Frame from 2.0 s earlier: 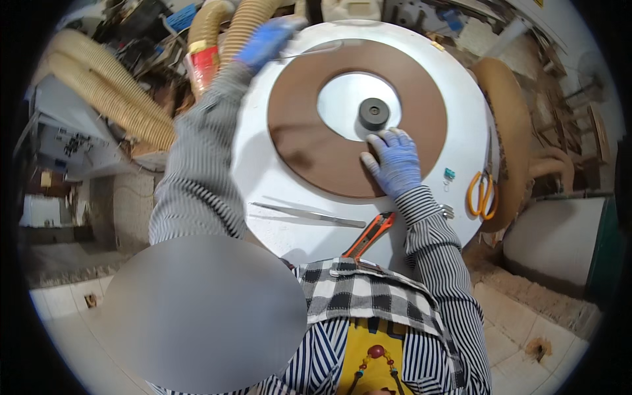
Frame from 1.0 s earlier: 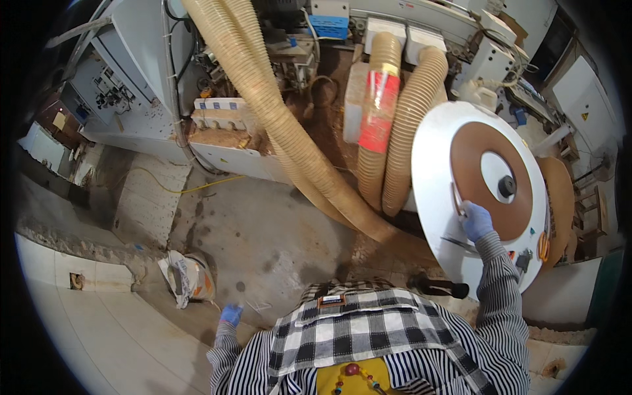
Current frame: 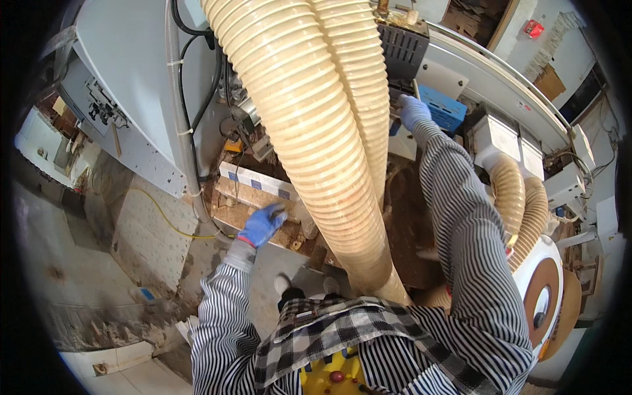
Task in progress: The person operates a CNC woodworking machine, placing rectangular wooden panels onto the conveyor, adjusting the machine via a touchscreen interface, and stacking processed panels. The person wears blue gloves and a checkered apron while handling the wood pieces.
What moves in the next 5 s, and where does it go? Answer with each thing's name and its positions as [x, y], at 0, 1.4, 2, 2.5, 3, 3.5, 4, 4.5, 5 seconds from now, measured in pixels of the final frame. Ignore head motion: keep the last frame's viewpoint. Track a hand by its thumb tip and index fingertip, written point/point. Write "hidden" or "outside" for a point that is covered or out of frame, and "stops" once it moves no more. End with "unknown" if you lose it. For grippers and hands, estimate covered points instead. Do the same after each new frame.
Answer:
brown edge-banding roll: [541, 301] [472, 265] [490, 282] [486, 284] hidden hidden hidden [483, 282] [494, 291]
left hand: [284, 216]/[281, 205] [318, 119]/[320, 119] [361, 96]/[366, 92] [305, 154]/[308, 140] [275, 173]/[280, 160] [282, 170]/[288, 158] [334, 128]/[341, 124] [337, 108]/[339, 104] [361, 97]/[359, 96]
right hand: [400, 109]/[402, 107] [350, 124]/[358, 125] [386, 122]/[394, 129] [368, 114]/[371, 109] [374, 117]/[381, 118] [372, 118]/[377, 114] [387, 140]/[389, 137] [387, 126]/[391, 125] [388, 131]/[393, 134]

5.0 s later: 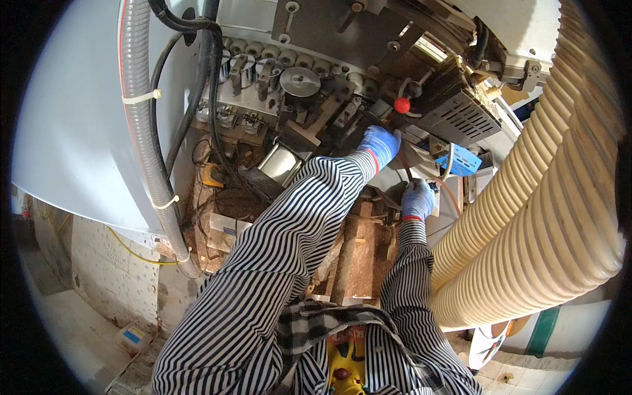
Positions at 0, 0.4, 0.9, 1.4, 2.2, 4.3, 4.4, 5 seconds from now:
left hand: [389, 139]/[382, 134] [379, 159]/[388, 141] [388, 191]/[389, 186] [354, 205]/[357, 194] [351, 222]/[354, 210] [368, 164]/[367, 157] [368, 164]/[366, 157] [382, 151]/[379, 147]
right hand: [412, 182]/[414, 184] [413, 178]/[416, 180] [399, 164]/[400, 162] [399, 159]/[398, 158] [404, 162]/[406, 162] [407, 180]/[409, 177] [406, 179]/[409, 176] [413, 179]/[415, 179]

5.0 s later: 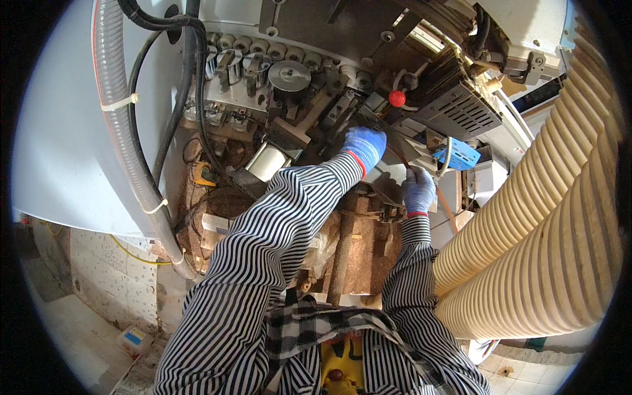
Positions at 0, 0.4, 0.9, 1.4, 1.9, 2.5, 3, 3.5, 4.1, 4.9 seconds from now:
left hand: [374, 144]/[372, 139] [379, 156]/[386, 137] [353, 208]/[354, 189] [350, 209]/[350, 192] [344, 211]/[344, 192] [336, 231]/[337, 212] [331, 300]/[332, 291] [415, 338]/[416, 331] [471, 357]/[470, 354] [519, 290]/[519, 286]
right hand: [408, 171]/[411, 171] [405, 172]/[408, 175] [386, 149]/[386, 146] [385, 151]/[382, 141] [387, 153]/[387, 143] [393, 150]/[395, 148] [354, 288]/[354, 279] [443, 356]/[442, 353] [460, 357]/[459, 356] [502, 306]/[500, 305]

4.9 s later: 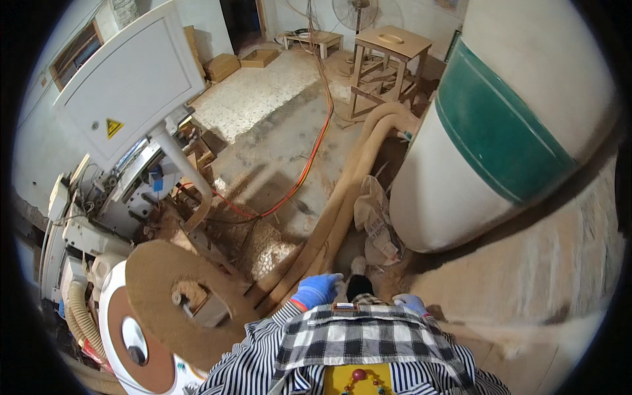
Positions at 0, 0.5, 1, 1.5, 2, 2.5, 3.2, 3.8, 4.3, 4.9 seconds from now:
brown wood-grain panel: hidden hidden [105, 150] [105, 150] [105, 150] [105, 150] [105, 150] [105, 158] [108, 142] [142, 111]
left hand: [338, 289]/[339, 276] [273, 179]/[266, 176] [204, 105]/[197, 105] [183, 131]/[173, 136] [189, 135]/[182, 141] [193, 136]/[201, 143] [194, 124]/[200, 130] [183, 117]/[188, 121] [177, 118]/[178, 119] [174, 112]/[172, 110]
right hand: [394, 302]/[393, 300] [360, 167]/[359, 169] [320, 110]/[319, 112] [278, 94]/[278, 97] [186, 101]/[185, 104] [140, 131]/[140, 134] [105, 138]/[105, 138] [102, 149]/[107, 148] [114, 131]/[114, 135] [127, 142]/[131, 146]

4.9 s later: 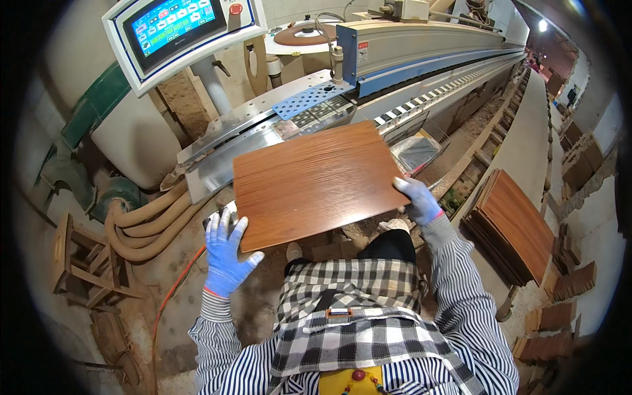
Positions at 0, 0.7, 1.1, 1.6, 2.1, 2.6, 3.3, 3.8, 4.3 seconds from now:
brown wood-grain panel: [316, 185] [312, 146] [363, 131] [462, 86] stops
brown wood-grain panel: [516, 222] [516, 222] [522, 225] [520, 221] [522, 220] [518, 231] [507, 236] [385, 192] [278, 165]
left hand: [262, 253]/[243, 218] [261, 201]/[246, 183] [289, 178]/[272, 154] [287, 179]/[274, 156] [292, 181]/[279, 159] [283, 178]/[272, 158] [289, 181]/[278, 161] [332, 264]/[317, 225] [249, 229]/[230, 204]
right hand: [400, 178]/[390, 183] [459, 226]/[453, 222] [482, 221]/[488, 207] [481, 236]/[486, 228] [490, 233]/[490, 227] [475, 253]/[479, 252] [517, 269]/[515, 266] [422, 221]/[418, 216] [380, 199]/[364, 191]

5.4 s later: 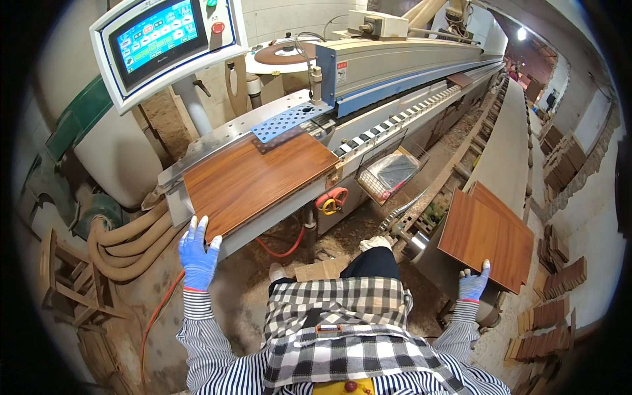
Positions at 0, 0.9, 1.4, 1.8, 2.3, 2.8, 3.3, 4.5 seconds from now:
brown wood-grain panel: [257, 178] [267, 174] [306, 151] [412, 108] stops
brown wood-grain panel: [481, 240] [481, 239] [481, 238] [457, 220] [272, 221] [260, 179] [267, 179] [255, 183]
brown wood-grain panel: [509, 212] [509, 212] [509, 212] [509, 212] [509, 212] [509, 212] [500, 231] [491, 236]
left hand: [218, 240]/[204, 218] [224, 235]/[214, 215] [278, 200]/[266, 179] [286, 212]/[274, 187] [253, 285]/[231, 260] [229, 230]/[214, 208] [217, 231]/[197, 212] [211, 242]/[200, 223]
right hand: [489, 259]/[480, 260] [502, 270]/[494, 266] [504, 273]/[498, 270] [484, 268]/[480, 261] [332, 231]/[323, 232] [421, 228]/[422, 215] [463, 229]/[462, 215] [493, 262]/[486, 264]

